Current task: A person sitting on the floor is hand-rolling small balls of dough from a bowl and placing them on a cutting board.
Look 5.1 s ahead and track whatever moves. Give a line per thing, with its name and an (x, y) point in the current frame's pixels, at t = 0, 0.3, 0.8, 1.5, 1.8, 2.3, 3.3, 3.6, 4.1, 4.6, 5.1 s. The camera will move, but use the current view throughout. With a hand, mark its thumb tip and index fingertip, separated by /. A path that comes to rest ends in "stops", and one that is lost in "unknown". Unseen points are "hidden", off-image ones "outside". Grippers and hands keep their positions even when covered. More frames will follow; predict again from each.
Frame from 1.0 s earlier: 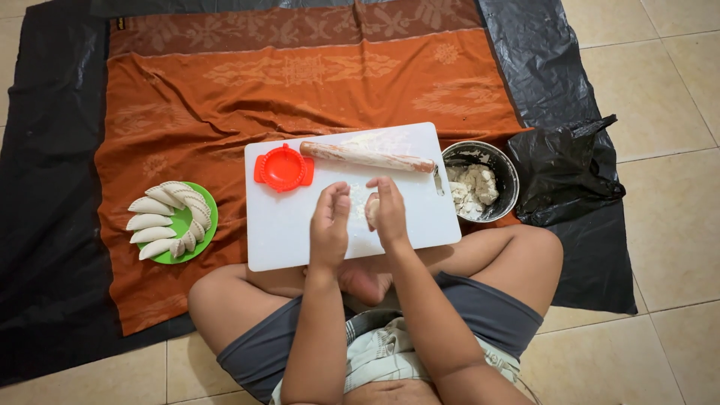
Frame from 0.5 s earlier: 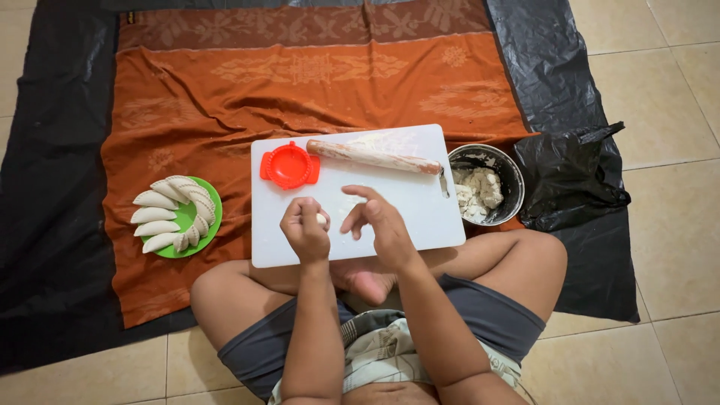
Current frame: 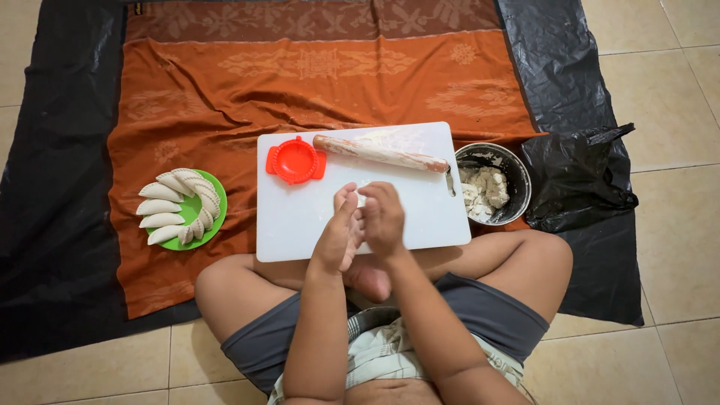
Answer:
small white dough ball: (361, 208) (382, 204) (393, 205) (345, 222) (364, 218) (396, 210) (346, 210) (386, 213) (367, 201) (336, 226) (371, 211)
left hand: (352, 192)/(354, 183) (362, 202)/(368, 186) (364, 193)/(365, 185) (344, 192)/(346, 219) (341, 190)/(353, 186) (356, 195)/(359, 194) (328, 181)/(338, 214) (355, 191)/(365, 187) (380, 202)/(371, 183) (330, 194)/(335, 227) (365, 199)/(363, 186)
right hand: (371, 201)/(357, 192) (365, 194)/(369, 190) (411, 175)/(401, 176) (367, 202)/(361, 194) (375, 192)/(360, 200) (374, 190)/(384, 223) (362, 204)/(345, 197) (395, 187)/(376, 211) (386, 183)/(361, 188) (369, 195)/(363, 190) (378, 189)/(369, 201)

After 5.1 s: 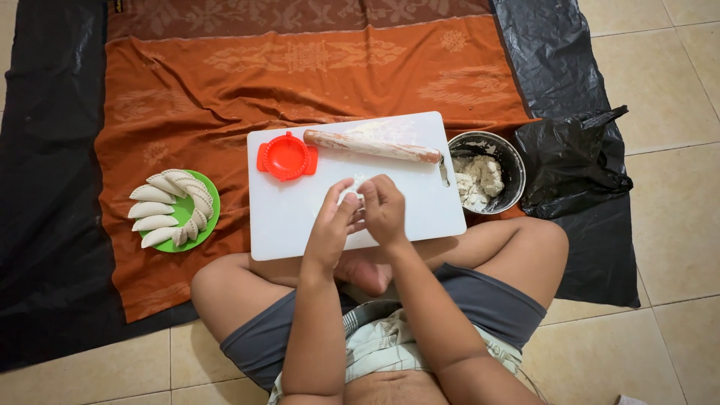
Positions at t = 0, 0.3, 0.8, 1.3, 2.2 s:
small white dough ball: (361, 205) (380, 196) (359, 199) (335, 202) (347, 189)
left hand: (353, 192)/(351, 179) (352, 191)/(347, 179) (303, 186)/(318, 219) (323, 184)/(339, 185) (358, 190)/(342, 177)
right hand: (366, 181)/(358, 194) (364, 182)/(372, 181) (355, 191)/(343, 178) (342, 202)/(329, 187) (374, 179)/(357, 167)

